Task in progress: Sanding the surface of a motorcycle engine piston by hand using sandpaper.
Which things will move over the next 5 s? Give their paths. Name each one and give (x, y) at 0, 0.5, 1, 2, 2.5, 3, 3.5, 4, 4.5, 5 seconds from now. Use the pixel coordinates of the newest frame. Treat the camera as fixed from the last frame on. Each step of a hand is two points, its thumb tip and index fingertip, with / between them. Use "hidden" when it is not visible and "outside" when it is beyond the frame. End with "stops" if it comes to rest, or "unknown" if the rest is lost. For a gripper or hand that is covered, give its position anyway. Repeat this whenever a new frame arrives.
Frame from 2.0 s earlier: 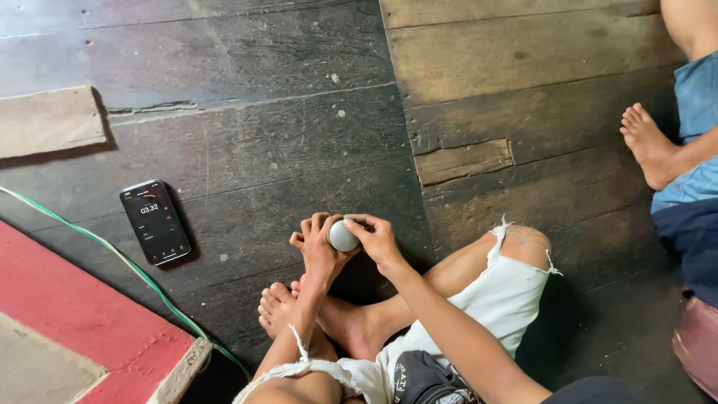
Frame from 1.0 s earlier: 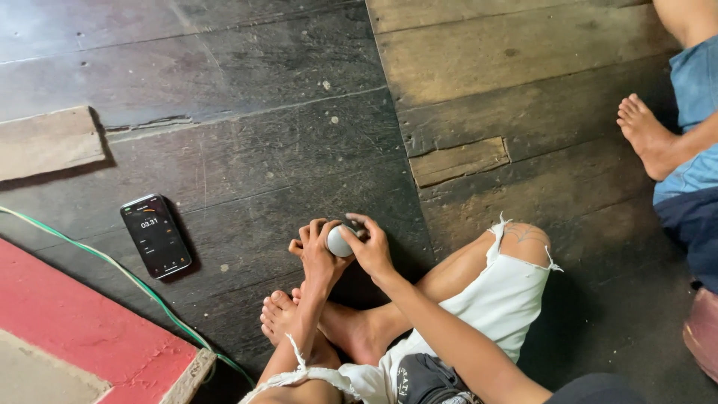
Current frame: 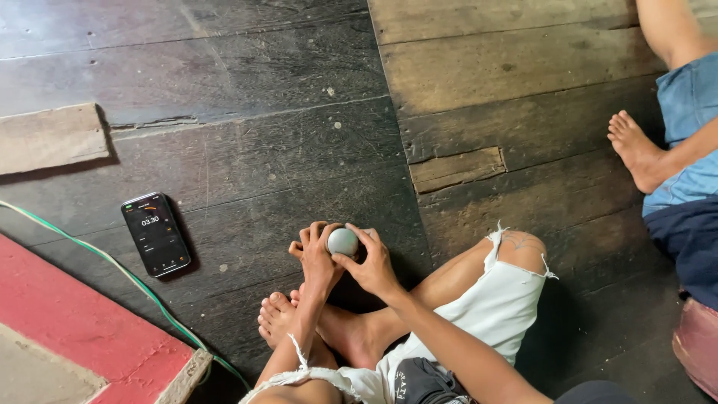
left hand: (346, 255)/(342, 229) (348, 255)/(342, 228) (345, 259)/(342, 227) (356, 254)/(340, 226) (360, 255)/(339, 216) (360, 258)/(344, 221) (361, 253)/(346, 224) stops
right hand: (331, 259)/(346, 227) (333, 259)/(345, 225) (335, 262)/(343, 226) (348, 241)/(345, 227) (345, 225)/(347, 216) (353, 236)/(360, 239) (350, 236)/(359, 247) (349, 235)/(357, 243) (350, 233)/(359, 238) (350, 233)/(359, 234)

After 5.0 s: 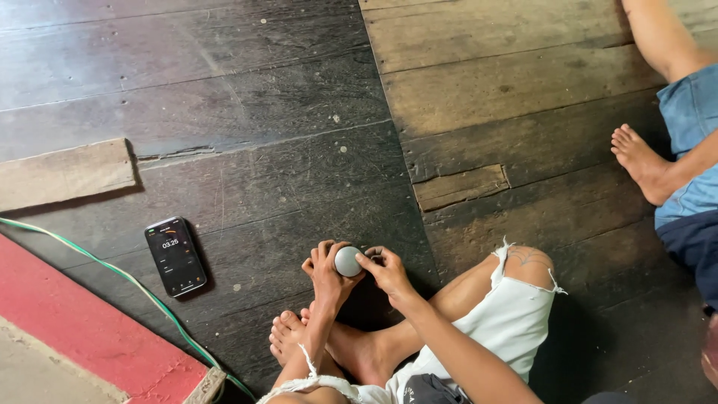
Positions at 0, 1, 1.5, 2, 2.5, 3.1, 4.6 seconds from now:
small piece of sandpaper: (369, 258) (363, 248) (365, 246) (364, 241) (365, 244) (367, 256) hidden
right hand: (355, 257)/(365, 258) (341, 249)/(352, 246) (344, 243)/(354, 242) (344, 240)/(354, 238) (346, 241)/(357, 240) (352, 257)/(361, 250) (354, 290)/(358, 258)

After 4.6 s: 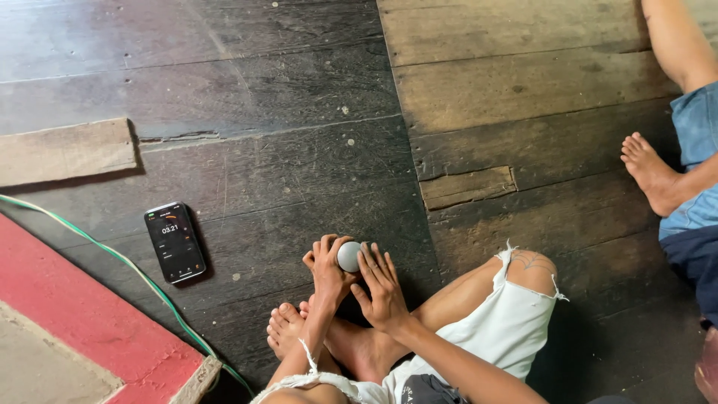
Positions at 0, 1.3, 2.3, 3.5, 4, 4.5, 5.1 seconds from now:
left hand: (360, 266)/(353, 241) (359, 266)/(352, 236) (355, 261)/(351, 234) (359, 256)/(342, 232) (349, 254)/(340, 235) (347, 261)/(336, 234) (352, 264)/(334, 238)
right hand: (352, 285)/(358, 253) (345, 272)/(353, 241) (348, 260)/(351, 238) (338, 257)/(346, 224) (338, 252)/(344, 221) (334, 260)/(347, 224) (332, 273)/(349, 233)

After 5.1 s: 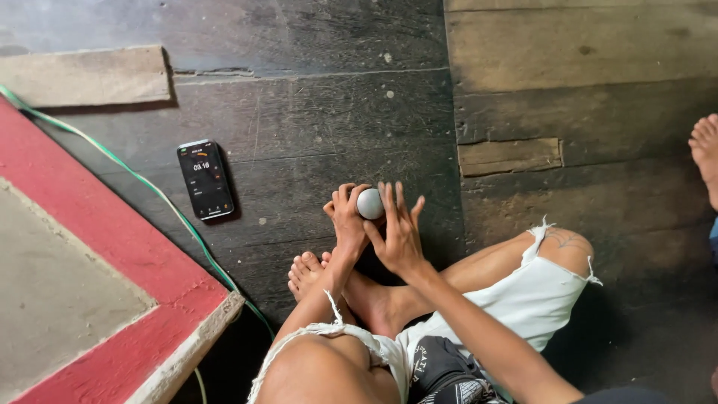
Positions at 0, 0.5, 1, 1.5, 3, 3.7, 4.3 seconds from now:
small piece of sandpaper: hidden hidden (390, 204) (388, 212) (396, 206) (396, 217) (383, 216)
right hand: (363, 222)/(386, 184) (364, 236)/(391, 199) (377, 208)/(383, 190) (383, 219)/(385, 210) (385, 199)/(390, 205) (382, 213)/(389, 217) (360, 211)/(374, 214)

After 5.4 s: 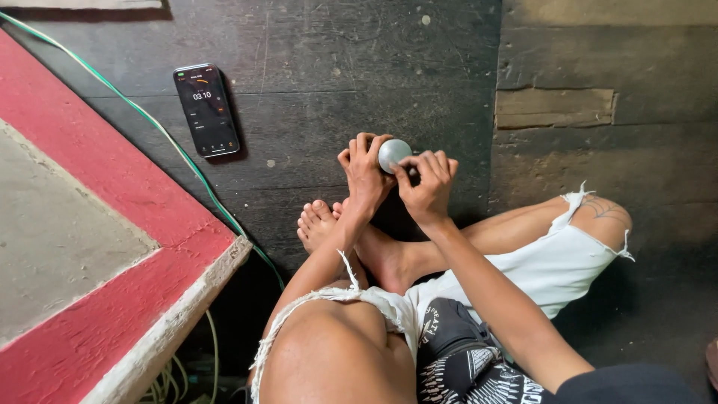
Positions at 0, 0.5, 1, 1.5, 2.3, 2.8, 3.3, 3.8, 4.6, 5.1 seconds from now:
left hand: (395, 171)/(391, 139) (394, 174)/(391, 140) (400, 172)/(390, 140) (398, 176)/(392, 140) (394, 157)/(386, 140) (400, 156)/(386, 146) (397, 158)/(387, 142) (392, 169)/(390, 141) (396, 168)/(396, 140) (402, 178)/(393, 141)
right hand: (387, 163)/(400, 167) (391, 160)/(404, 165) (396, 161)/(407, 168) (396, 165)/(406, 170) (372, 137)/(382, 139) (367, 144)/(379, 147) (372, 137)/(383, 140) (376, 133)/(388, 138) (390, 161)/(400, 165) (400, 152)/(408, 156)

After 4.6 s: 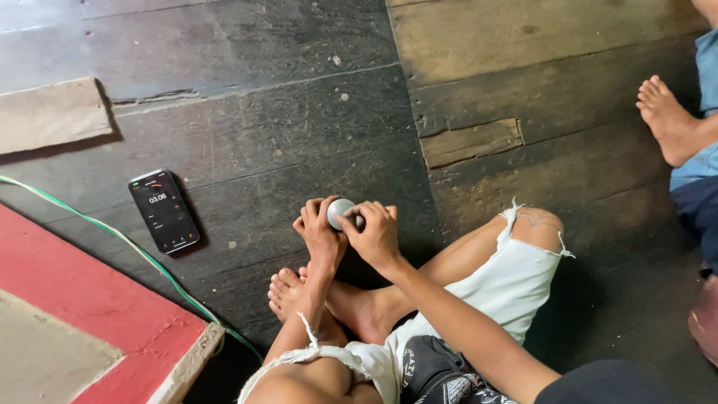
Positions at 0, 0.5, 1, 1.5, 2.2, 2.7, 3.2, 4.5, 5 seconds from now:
small piece of sandpaper: (352, 217) (357, 209) (363, 211) (362, 203) (358, 207) (350, 221) (349, 217) (348, 195) (354, 207)
left hand: (346, 222)/(339, 198) (355, 229)/(337, 200) (356, 227)/(334, 199) (357, 228)/(333, 200) (361, 225)/(336, 198) (356, 226)/(338, 194) stops
right hand: (336, 219)/(346, 220) (344, 208)/(352, 210) (364, 204)/(363, 209) (353, 201)/(358, 205) (349, 209)/(355, 202) (342, 223)/(349, 219) (342, 220)/(351, 219) (334, 191)/(343, 196) (336, 205)/(346, 209)

